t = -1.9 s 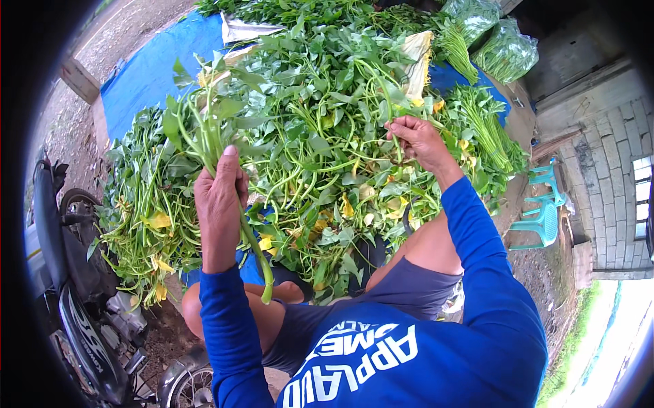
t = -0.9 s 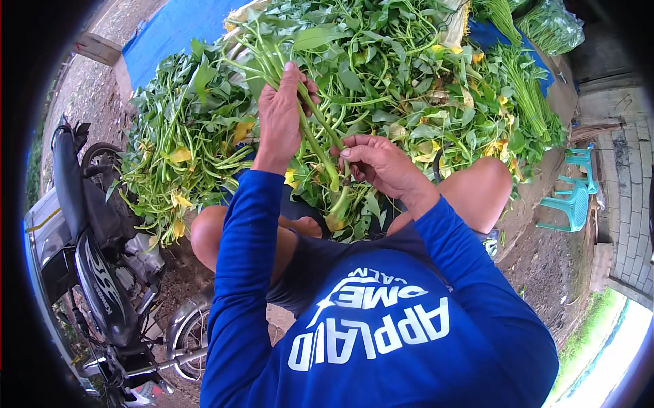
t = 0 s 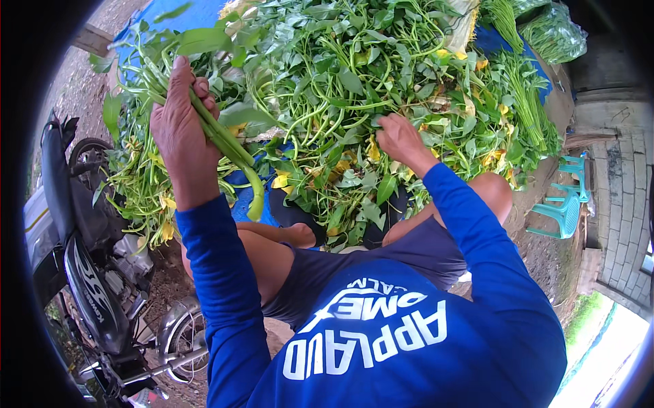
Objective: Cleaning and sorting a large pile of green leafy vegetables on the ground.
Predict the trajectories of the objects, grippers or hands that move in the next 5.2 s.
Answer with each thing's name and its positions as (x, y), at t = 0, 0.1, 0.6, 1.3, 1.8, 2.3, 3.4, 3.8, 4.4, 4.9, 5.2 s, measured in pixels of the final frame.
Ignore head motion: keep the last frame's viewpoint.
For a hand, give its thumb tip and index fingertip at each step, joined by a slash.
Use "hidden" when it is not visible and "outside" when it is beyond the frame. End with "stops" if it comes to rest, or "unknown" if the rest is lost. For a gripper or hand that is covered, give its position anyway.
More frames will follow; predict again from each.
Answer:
bunch of water spinach: (172, 87) (176, 87) (180, 86) (295, 84) (353, 114) (415, 151) (212, 104) (249, 122) (277, 114) (287, 119) (287, 118)
water spinach stem: (353, 106) (348, 106) (364, 66) (327, 81) hidden hidden hidden hidden hidden hidden hidden
water spinach stem: hidden hidden hidden hidden hidden hidden hidden (360, 75) (426, 54) (419, 95) (399, 80)
left hand: (184, 60)/(194, 75) (189, 58)/(199, 74) (192, 66)/(209, 81) (315, 93)/(319, 107) (376, 165)/(372, 165) (376, 189)/(350, 115) (219, 105)/(228, 120) (262, 127)/(261, 139) (287, 120)/(286, 134) (305, 127)/(302, 137) (304, 125)/(299, 135)
right hand: (385, 133)/(384, 127) (366, 118)/(365, 116) (375, 80)/(368, 78) (350, 145)/(342, 133) (382, 152)/(357, 114) (397, 127)/(391, 119) (352, 143)/(350, 142) (366, 87)/(367, 86) (433, 61)/(426, 66) (432, 107)/(425, 102) (418, 110)/(413, 104)

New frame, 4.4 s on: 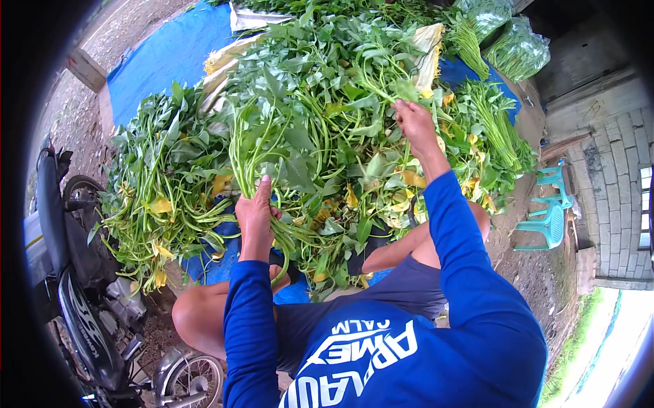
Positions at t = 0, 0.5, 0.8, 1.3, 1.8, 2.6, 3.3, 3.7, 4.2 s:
bunch of water spinach: (255, 168) (265, 172) (265, 171) (268, 170) (282, 169) (288, 168) (275, 189) (276, 185) (297, 190)
water spinach stem: (388, 97) (385, 138) (364, 128) (367, 128) (309, 173) hidden hidden hidden hidden
left hand: (265, 174)/(265, 187) (282, 180)/(280, 188) (281, 178)/(277, 187) (287, 174)/(285, 186) (294, 180)/(296, 188) (303, 197)/(288, 195) (291, 197)/(287, 205) (289, 194)/(289, 203) (310, 220)/(303, 224)
right hand: (395, 103)/(390, 109) (399, 148)/(392, 143) (383, 154)/(379, 148) (374, 142)/(365, 134) (322, 194)/(313, 188) (304, 161)/(305, 161) (310, 155)/(316, 167) (309, 228)/(308, 222) (324, 214)/(332, 199)

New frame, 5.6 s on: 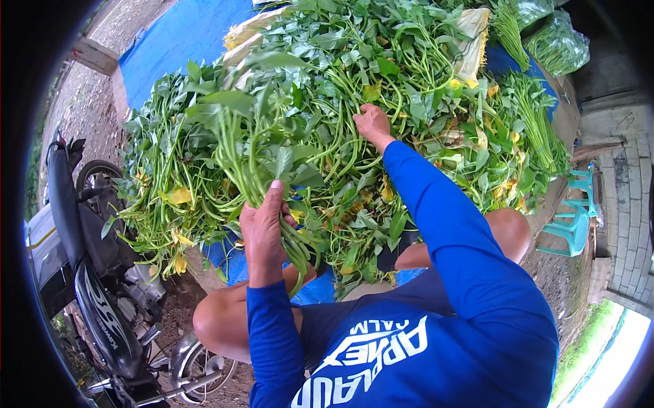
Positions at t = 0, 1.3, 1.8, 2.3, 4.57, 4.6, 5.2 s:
bunch of water spinach: (250, 168) (296, 153) (309, 178) (302, 191) (160, 190) (157, 184) (143, 181)
water spinach stem: (356, 107) (401, 103) hidden hidden hidden hidden hidden
left hand: (273, 181)/(275, 193) (323, 171)/(312, 182) (322, 186)/(344, 189) (326, 204)/(329, 211) (193, 212)/(194, 232) (186, 213)/(187, 231) (146, 212)/(151, 224)
right hand: (355, 113)/(360, 108) (399, 141)/(404, 117) (335, 199)/(338, 172) (330, 190)/(330, 185) (330, 127)/(357, 119) (329, 127)/(353, 120) (323, 140)/(345, 106)

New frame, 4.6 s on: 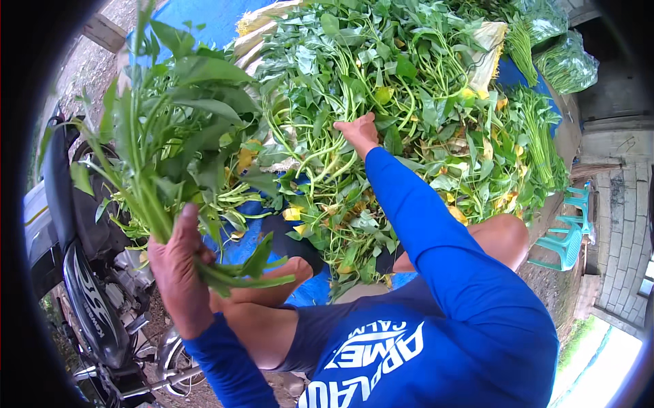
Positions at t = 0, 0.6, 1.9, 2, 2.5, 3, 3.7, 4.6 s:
bunch of water spinach: (158, 168) (142, 163) (148, 175) (149, 182) (164, 153) (249, 138) (332, 160) (306, 147)
water spinach stem: hidden hidden hidden hidden (364, 103) (417, 128) hidden hidden
left hand: (188, 202)/(187, 221) (144, 198)/(148, 211) (157, 185)/(163, 215) (154, 189)/(162, 220) (180, 163)/(182, 187) (281, 156)/(273, 168) (351, 183)/(350, 193) (331, 174)/(328, 183)
right hand: (336, 123)/(361, 118) (329, 135)/(355, 103) (384, 165)/(393, 135) (388, 148)/(397, 136) (377, 116)/(379, 116) (422, 157)/(414, 148) (356, 210)/(351, 207) (401, 96)/(403, 97)

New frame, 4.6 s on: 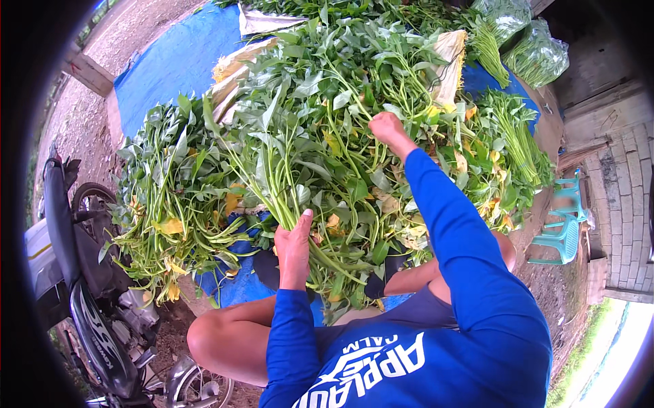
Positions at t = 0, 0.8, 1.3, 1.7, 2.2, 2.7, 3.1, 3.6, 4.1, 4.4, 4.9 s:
bunch of water spinach: (281, 189) (295, 204) (290, 219) (269, 211) (273, 196) (286, 195) (287, 201) (301, 212) (290, 205) (281, 210) (264, 209)
water spinach stem: (356, 99) (344, 173) hidden hidden hidden hidden hidden hidden hidden hidden hidden
water spinach stem: hidden hidden hidden (347, 147) (370, 104) (407, 151) (411, 168) (333, 233) hidden hidden hidden
left hand: (305, 211)/(305, 219) (324, 214)/(326, 222) (314, 234)/(317, 239) (297, 224)/(297, 227) (303, 217)/(302, 222) (314, 215)/(316, 224) (315, 214)/(318, 225) (324, 222)/(332, 225) (312, 215)/(316, 217) (304, 212)/(306, 213) (283, 210)/(287, 212)
right hand: (369, 125)/(371, 126) (360, 229)/(359, 211) (331, 253)/(325, 246) (354, 154)/(354, 152) (381, 128)/(380, 117) (423, 189)/(409, 180) (421, 218)/(411, 204) (360, 265)/(354, 265) (369, 282)/(365, 262) (373, 276)/(370, 273) (372, 277)/(366, 271)

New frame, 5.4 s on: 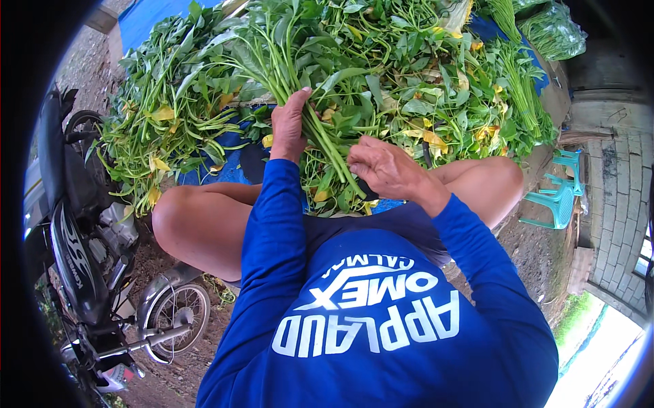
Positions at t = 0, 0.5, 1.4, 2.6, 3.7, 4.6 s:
bunch of water spinach: (284, 80) (295, 80) (308, 96) (345, 69) (366, 93) (236, 91)
left hand: (307, 87)/(307, 94) (321, 93)/(322, 99) (334, 107)/(331, 125) (286, 73)/(286, 62) (332, 118)/(311, 80) (259, 102)/(260, 108)
right hand: (358, 168)/(359, 163) (357, 137)/(362, 127) (405, 69)/(403, 60) (379, 62)/(374, 49) (342, 98)/(339, 86) (317, 109)/(310, 108)

